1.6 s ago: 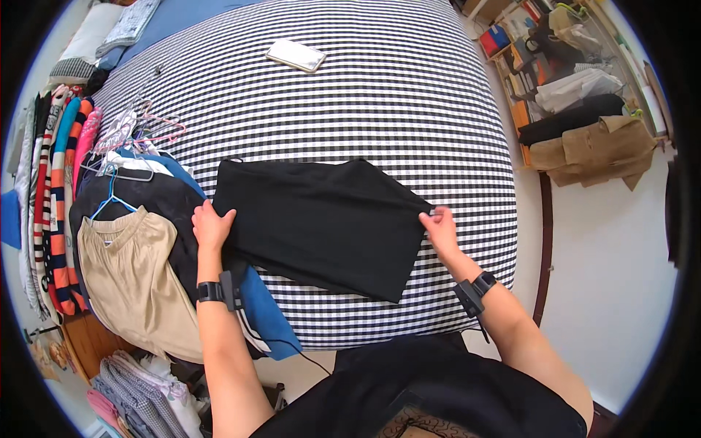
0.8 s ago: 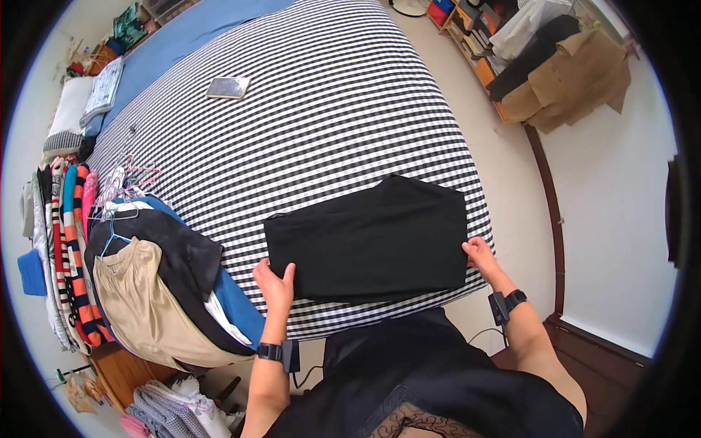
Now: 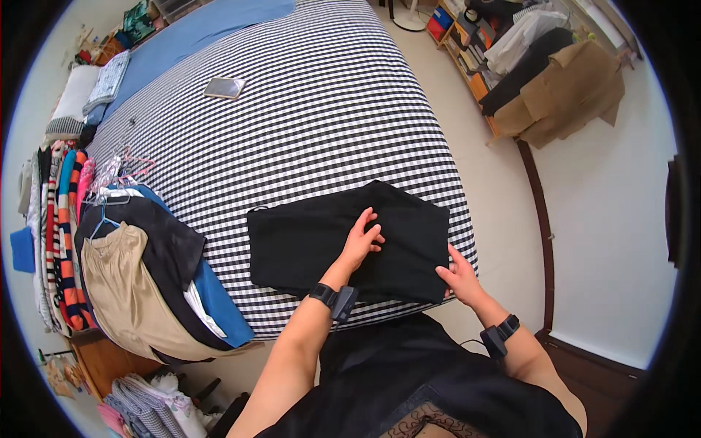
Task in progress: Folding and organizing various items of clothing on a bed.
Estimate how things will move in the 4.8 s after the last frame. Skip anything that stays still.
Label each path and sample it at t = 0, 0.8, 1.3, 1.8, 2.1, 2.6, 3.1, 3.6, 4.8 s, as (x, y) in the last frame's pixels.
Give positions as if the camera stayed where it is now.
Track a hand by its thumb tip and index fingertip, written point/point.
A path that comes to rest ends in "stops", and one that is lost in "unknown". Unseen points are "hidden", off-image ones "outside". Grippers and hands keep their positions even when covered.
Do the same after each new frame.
black trousers: (353, 243) (304, 243) (311, 241) (300, 244) (304, 242) (298, 238) (329, 38) (351, 83) (351, 83)
left hand: (380, 227)/(372, 209) (280, 268)/(287, 256) (287, 268)/(294, 250) (268, 276)/(268, 254) (275, 261)/(253, 246) (271, 243)/(271, 224) (287, 60)/(301, 17) (339, 123)/(333, 96) (231, 216)/(226, 209)
right hand: (439, 269)/(445, 242) (334, 289)/(334, 257) (363, 292)/(365, 262) (344, 310)/(335, 284) (315, 269)/(310, 240) (366, 254)/(362, 230) (442, 252)/(444, 235) (397, 133)/(405, 121) (425, 137)/(427, 136)

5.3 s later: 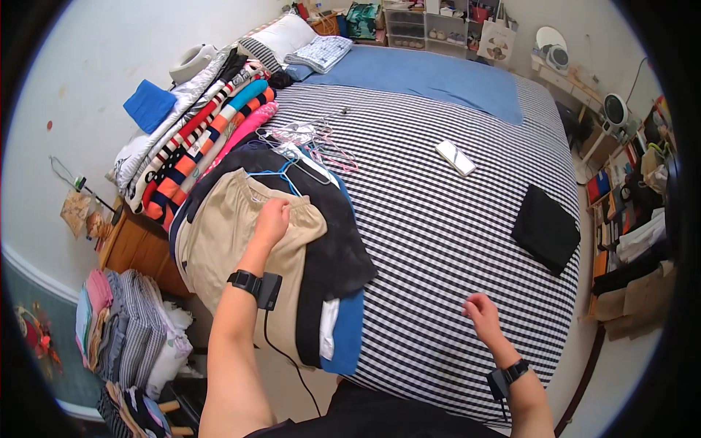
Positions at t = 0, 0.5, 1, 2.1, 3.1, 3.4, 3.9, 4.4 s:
beige trousers: (235, 246) (235, 246) (253, 249) (255, 279) (302, 309) (408, 422) hidden hidden
pale grey wire hanger: hidden hidden (240, 173) (207, 140) (220, 164) hidden hidden hidden
left hand: (288, 209)/(287, 203) (283, 180)/(282, 176) (260, 185)/(265, 179) (219, 113)/(219, 117) (265, 297)/(277, 284) (288, 266)/(286, 251) unknown
right hand: (468, 304)/(467, 301) (330, 238)/(332, 229) (306, 221)/(308, 216) (321, 270)/(320, 265) (391, 242)/(401, 238) unknown

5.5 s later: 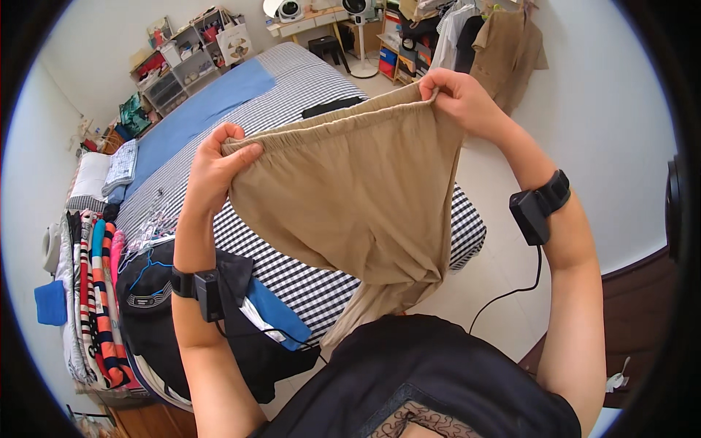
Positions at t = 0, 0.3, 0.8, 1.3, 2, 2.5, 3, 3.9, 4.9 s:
beige trousers: (361, 208) (377, 216) (401, 247) (408, 231) (383, 168) (378, 214) (382, 217) (317, 204) (270, 218)
left hand: (260, 148)/(245, 144) (269, 187)/(258, 176) (276, 242)/(274, 234) (265, 213)/(273, 198) (207, 66)/(217, 51) (279, 136)/(285, 132) (309, 153)/(316, 150) (177, 119)/(192, 83) (53, 262)/(48, 227)
right hand: (438, 100)/(431, 99) (463, 110)/(459, 110) (507, 184)/(509, 181) (492, 142)/(490, 127) (455, 21)/(453, 25) (403, 113)/(410, 116) (384, 138)/(382, 145) (390, 209)/(381, 219) (371, 142)/(352, 146)

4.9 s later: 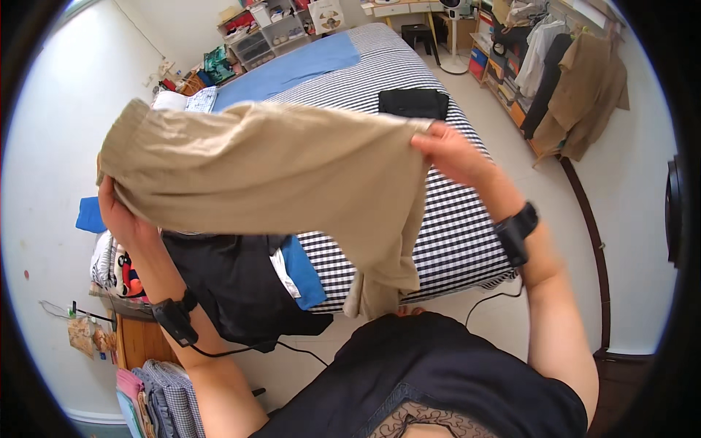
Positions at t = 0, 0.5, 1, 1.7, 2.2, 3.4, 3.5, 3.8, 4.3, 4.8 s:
beige trousers: (301, 175) (483, 59) (436, 68) (343, 174) (328, 173) (380, 184) (381, 184) (375, 176) (356, 182) (371, 191)
left hand: (108, 172)/(111, 146) (141, 36)/(160, 0) (184, 16)/outside (249, 163)/(251, 158) (239, 167)/(231, 164) (421, 256)/(423, 247) (419, 254)/(420, 245) (389, 230)/(389, 230) (425, 255)/(423, 263) (430, 268)/(430, 268)

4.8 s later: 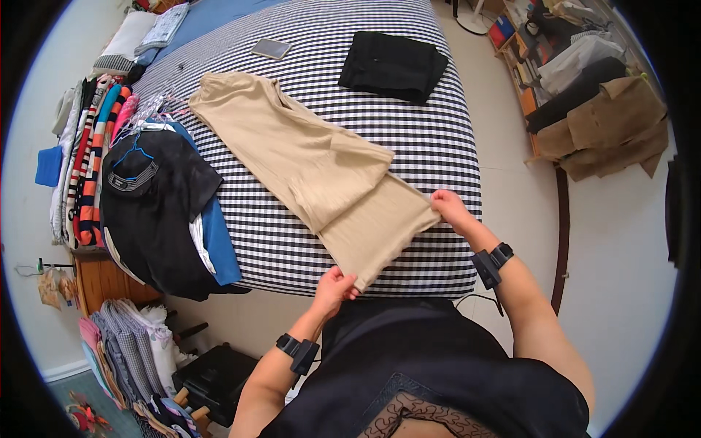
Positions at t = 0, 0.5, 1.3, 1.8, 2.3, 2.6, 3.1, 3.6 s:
beige trousers: (307, 164) (307, 168) (304, 167) (299, 172) (292, 162) (311, 161) (302, 163) (311, 171)
left hand: (354, 275)/(355, 272) (348, 274)/(345, 281) (250, 234)/(251, 227) (243, 253)/(240, 246) (366, 277)/(373, 273) (382, 277)/(389, 270) (355, 271)/(363, 263) (369, 281)/(377, 277)
right hand: (430, 204)/(429, 205) (439, 215)/(442, 209) (348, 202)/(339, 183) (338, 175)/(335, 159) (345, 178)/(348, 183) (396, 227)/(399, 229) (388, 189)/(375, 190) (413, 216)/(409, 203)

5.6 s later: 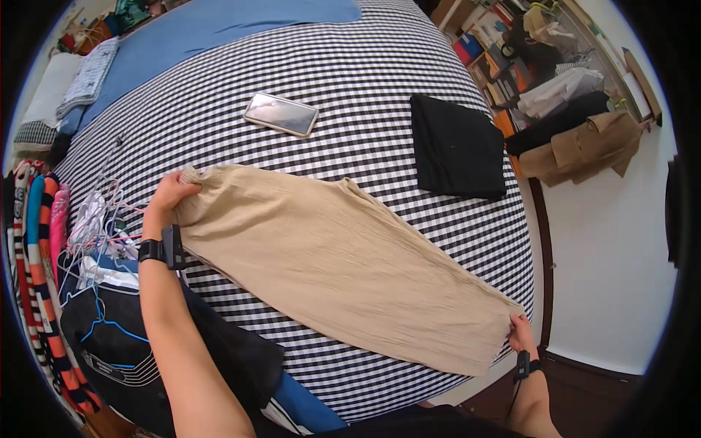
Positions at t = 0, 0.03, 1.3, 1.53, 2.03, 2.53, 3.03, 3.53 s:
beige trousers: (340, 263) (341, 262) (294, 230) (300, 239) (330, 245) (383, 281) stops
left hand: (199, 184)/(198, 174) (197, 182)/(196, 174) (155, 175)/(145, 165) (167, 178)/(156, 160) (399, 297)/(393, 279) (461, 357)/(468, 347) (450, 362)/(456, 353) (449, 352)/(453, 344)
right hand: (513, 316)/(512, 309) (513, 315)/(512, 309) (333, 150)/(335, 146) (369, 181)/(365, 169) (460, 252)/(451, 241) (506, 299)/(507, 299) (483, 278)/(483, 270) (493, 281)/(495, 279)

